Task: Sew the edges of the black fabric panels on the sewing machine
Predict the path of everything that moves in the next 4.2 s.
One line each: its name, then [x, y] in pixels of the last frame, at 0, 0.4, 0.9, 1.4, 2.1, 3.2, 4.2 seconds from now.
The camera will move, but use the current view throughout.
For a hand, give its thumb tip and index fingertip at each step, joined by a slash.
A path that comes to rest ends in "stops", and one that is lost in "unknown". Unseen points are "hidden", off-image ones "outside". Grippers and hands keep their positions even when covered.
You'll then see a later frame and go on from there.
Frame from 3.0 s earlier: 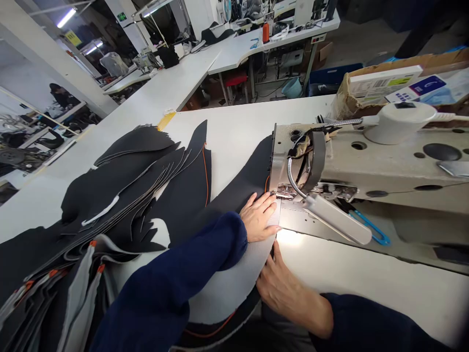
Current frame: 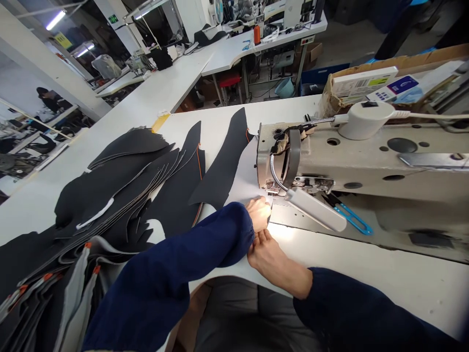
black and grey layered fabric panel: [234, 176] [234, 171] [233, 170] [229, 169] [227, 167] [226, 168] [222, 159]
left hand: [262, 217]/[265, 212] [267, 215]/[267, 212] [259, 220]/[260, 217] [264, 214]/[264, 210] [249, 226]/[258, 213] [258, 217]/[263, 214] [267, 203]/[268, 198]
right hand: [257, 245]/[251, 239] [263, 238]/[257, 235] [251, 237]/[246, 230] [259, 236]/[254, 228] [263, 232]/[260, 219] [274, 222]/[270, 219] [275, 214]/[270, 211]

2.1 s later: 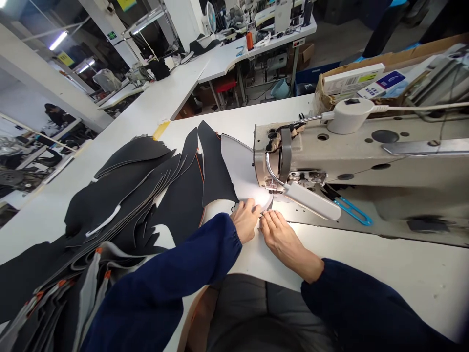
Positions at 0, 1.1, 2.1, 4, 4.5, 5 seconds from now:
black panel with orange piping: [182, 198] [182, 198] [182, 198] [173, 193] [197, 203] [225, 215]
left hand: [252, 224]/[260, 211] [260, 215]/[265, 212] [268, 201]/[269, 196] [209, 202]/[204, 199] [157, 189]/[156, 187] [131, 201]/[132, 198]
right hand: [266, 229]/[262, 216] [275, 218]/[272, 216] [276, 211]/[271, 208] unknown

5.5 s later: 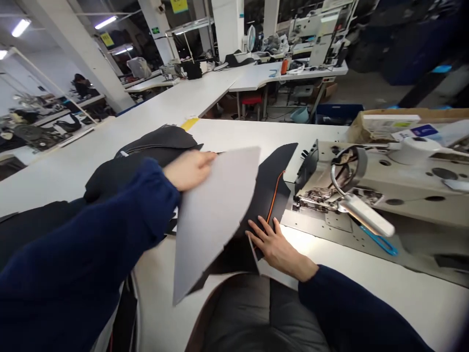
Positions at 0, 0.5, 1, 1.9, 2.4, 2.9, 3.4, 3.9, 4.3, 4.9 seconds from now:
black panel with orange piping: [262, 205] [251, 200] [258, 204] [265, 202] [266, 201] [262, 203] [261, 196] [262, 188] [263, 183] [262, 176]
grey curved fabric panel: [213, 210] [241, 265] [244, 278] [259, 266] [260, 268] [269, 226] [273, 210] [277, 205] [277, 201] [279, 191]
left hand: [204, 167]/[217, 165] [277, 212]/[279, 199] [280, 231]/[284, 214] [296, 225]/[299, 211] [304, 233]/[300, 211] [285, 257]/[289, 231] [294, 237]/[289, 228] [291, 235]/[291, 228] [291, 235]/[291, 229] [294, 224]/[294, 221]
right hand: [263, 247]/[247, 234] [263, 272]/[256, 263] [266, 275]/[259, 264] [276, 277]/[271, 269] [278, 281]/[272, 270] [274, 304]/[271, 278] [285, 273]/[277, 255] [284, 268]/[281, 249] [288, 260]/[283, 249] [289, 253]/[283, 246]

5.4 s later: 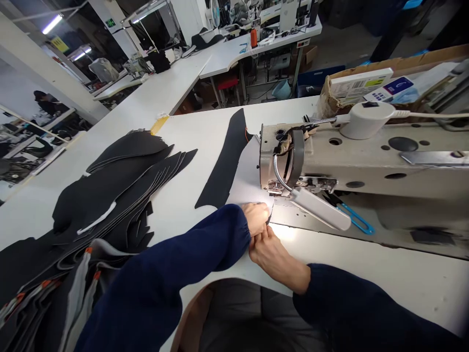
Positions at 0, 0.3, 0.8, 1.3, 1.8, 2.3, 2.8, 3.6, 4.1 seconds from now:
black panel with orange piping: [226, 166] [222, 165] [217, 165] [211, 172] [211, 171] [209, 173] [206, 174] [206, 170] [204, 168]
grey curved fabric panel: [248, 180] [247, 175] [246, 171] [241, 170] [241, 169] [239, 170] [238, 170] [236, 163] [238, 164]
left hand: [263, 221]/[264, 219] [263, 218]/[268, 210] [265, 220]/[264, 213] [268, 214]/[270, 207] [262, 222]/[266, 218] [260, 218]/[266, 211] [264, 218]/[264, 219] [268, 206]/[268, 203] [274, 206]/[271, 204]
right hand: [262, 244]/[257, 241] [258, 242]/[254, 243] [261, 234]/[256, 225] [265, 235]/[259, 225] [264, 229]/[260, 218] [270, 224]/[265, 215] [278, 224]/[272, 219] [279, 220]/[271, 214] [281, 218]/[273, 212]

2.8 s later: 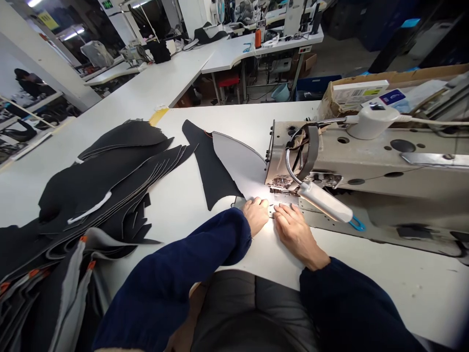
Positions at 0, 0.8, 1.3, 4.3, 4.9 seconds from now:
left hand: [264, 213]/[264, 215] [268, 202]/[269, 200] [274, 202]/[271, 201] unknown

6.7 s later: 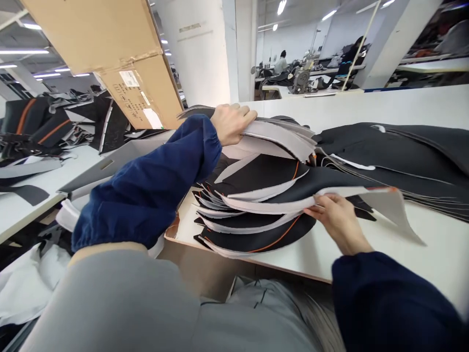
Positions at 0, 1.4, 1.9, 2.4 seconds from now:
stack of orange-piped black panels: [260, 181] [286, 187] [390, 216] outside
left hand: [242, 135]/[252, 119] [271, 162]/[282, 153] unknown
right hand: [312, 195]/[324, 197] [386, 181]/[337, 179] unknown

